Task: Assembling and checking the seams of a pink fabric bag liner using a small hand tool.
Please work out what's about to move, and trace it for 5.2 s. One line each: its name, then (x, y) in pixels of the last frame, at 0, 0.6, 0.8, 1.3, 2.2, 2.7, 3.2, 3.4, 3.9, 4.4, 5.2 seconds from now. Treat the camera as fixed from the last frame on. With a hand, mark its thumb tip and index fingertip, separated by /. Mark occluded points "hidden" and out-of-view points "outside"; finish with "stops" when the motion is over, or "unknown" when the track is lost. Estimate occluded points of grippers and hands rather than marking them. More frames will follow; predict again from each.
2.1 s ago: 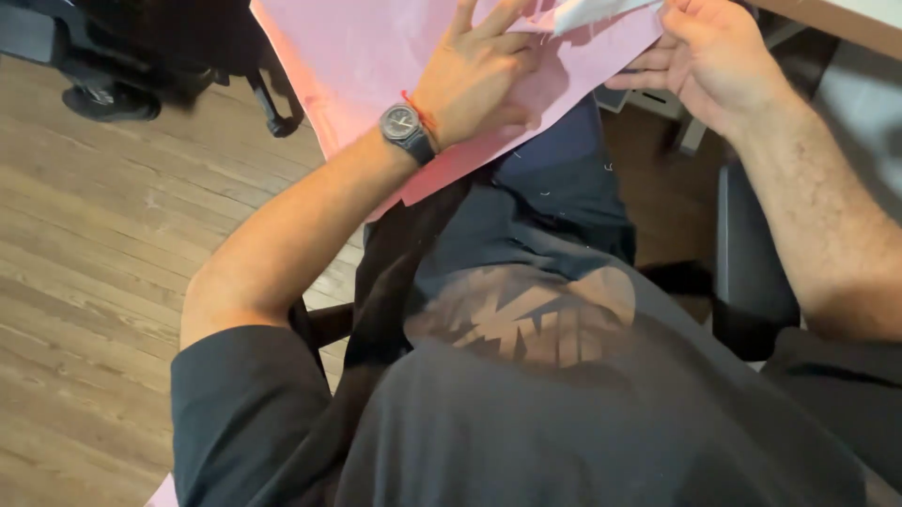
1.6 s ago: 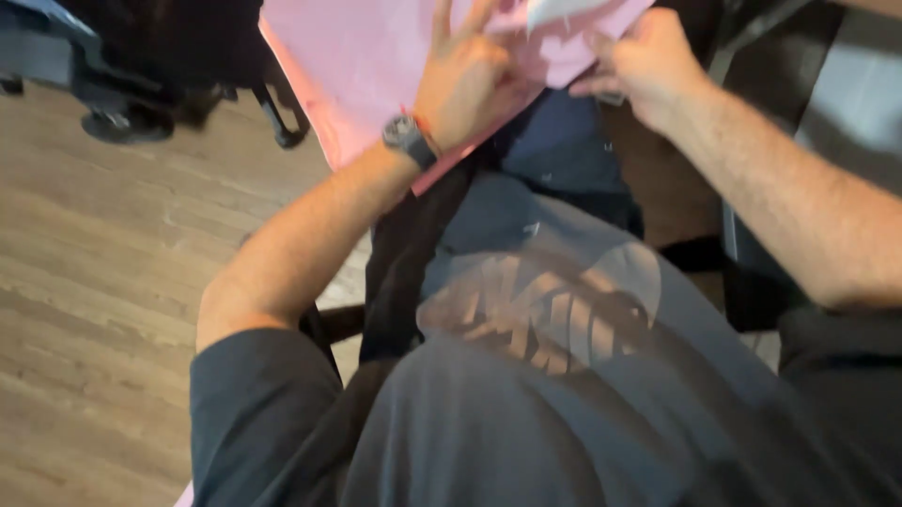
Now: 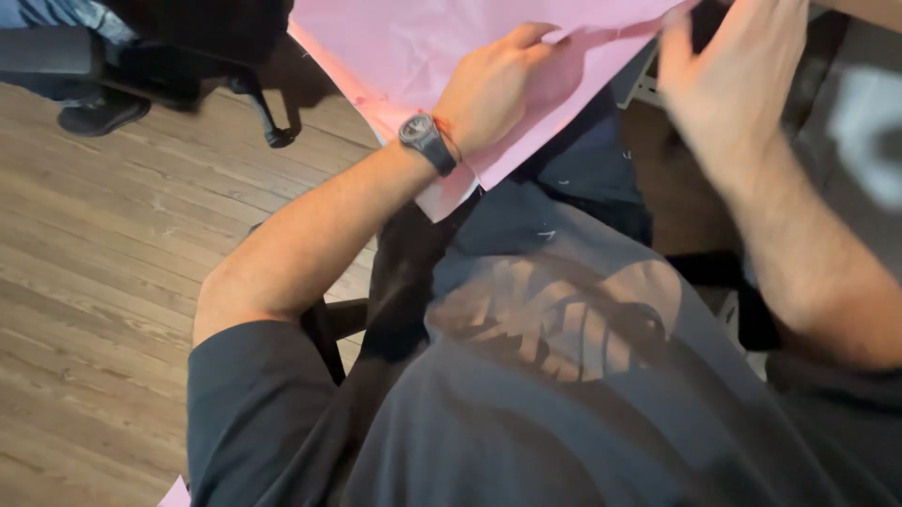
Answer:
pink bag liner: (465, 35) (479, 53) (453, 60) (450, 52) (471, 69) (453, 60) (463, 35) (468, 24) (457, 37) (456, 34) (466, 32)
left hand: (535, 75)/(554, 57) (511, 44)/(509, 39) (521, 140)/(511, 114) (500, 143)/(492, 138) (521, 132)/(517, 119) (265, 99)/(204, 41) (494, 44)/(498, 36) (493, 34)/(496, 14) (526, 124)/(556, 5) (518, 128)/(563, 6) (518, 134)/(577, 4)
right hand: (662, 49)/(676, 27) (564, 166)/(562, 110) (579, 164)/(582, 107) (582, 156)/(622, 129) (593, 132)/(581, 140) (614, 105)/(639, 98) (600, 109)/(611, 58) (592, 110)/(605, 51) (592, 86)/(586, 61) (638, 55)/(655, 45) (589, 97)/(640, 80)

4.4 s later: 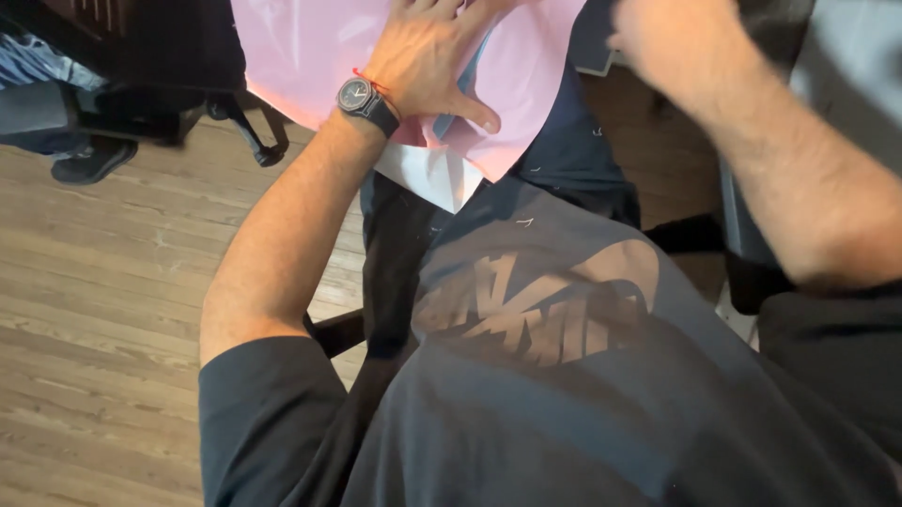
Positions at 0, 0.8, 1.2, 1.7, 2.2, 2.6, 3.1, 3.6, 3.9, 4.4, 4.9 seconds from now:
pink bag liner: (402, 42) (410, 39) (407, 37) (419, 31) (411, 34) (401, 38) (394, 35) stops
left hand: (482, 127)/outside (483, 133)/outside (478, 130)/outside (484, 137)/outside (527, 91)/(501, 20) (472, 114)/(491, 5) (457, 115)/outside (456, 121)/outside stops
right hand: (592, 35)/(608, 21) (550, 84)/(602, 58) (565, 41)/(609, 46) (565, 51)/(579, 24) (556, 15)/(557, 17) (552, 42)/(559, 28) (552, 13)/(562, 6) (553, 24)/(568, 44) (561, 43)/(552, 75) (532, 27)/(558, 27) (562, 89)/(570, 78)

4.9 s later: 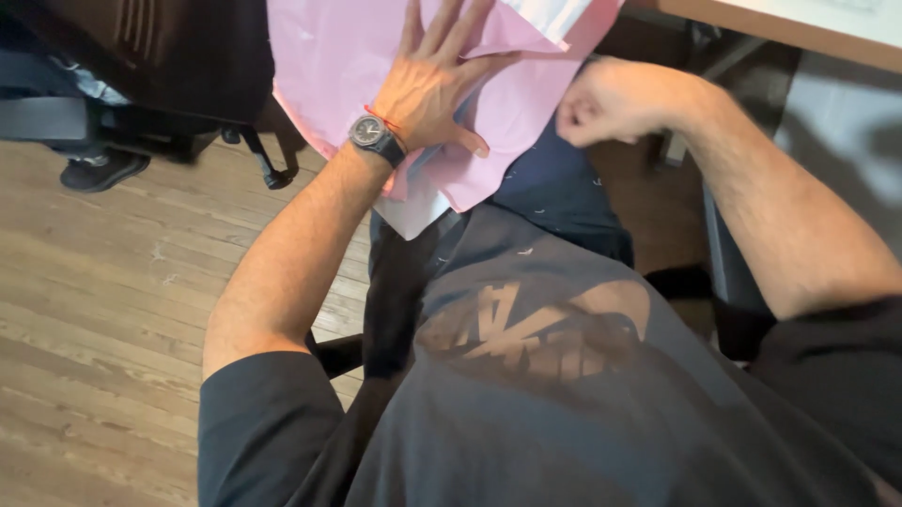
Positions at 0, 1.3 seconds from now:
right hand: (572, 134)/(579, 125) (538, 113)/(547, 108)

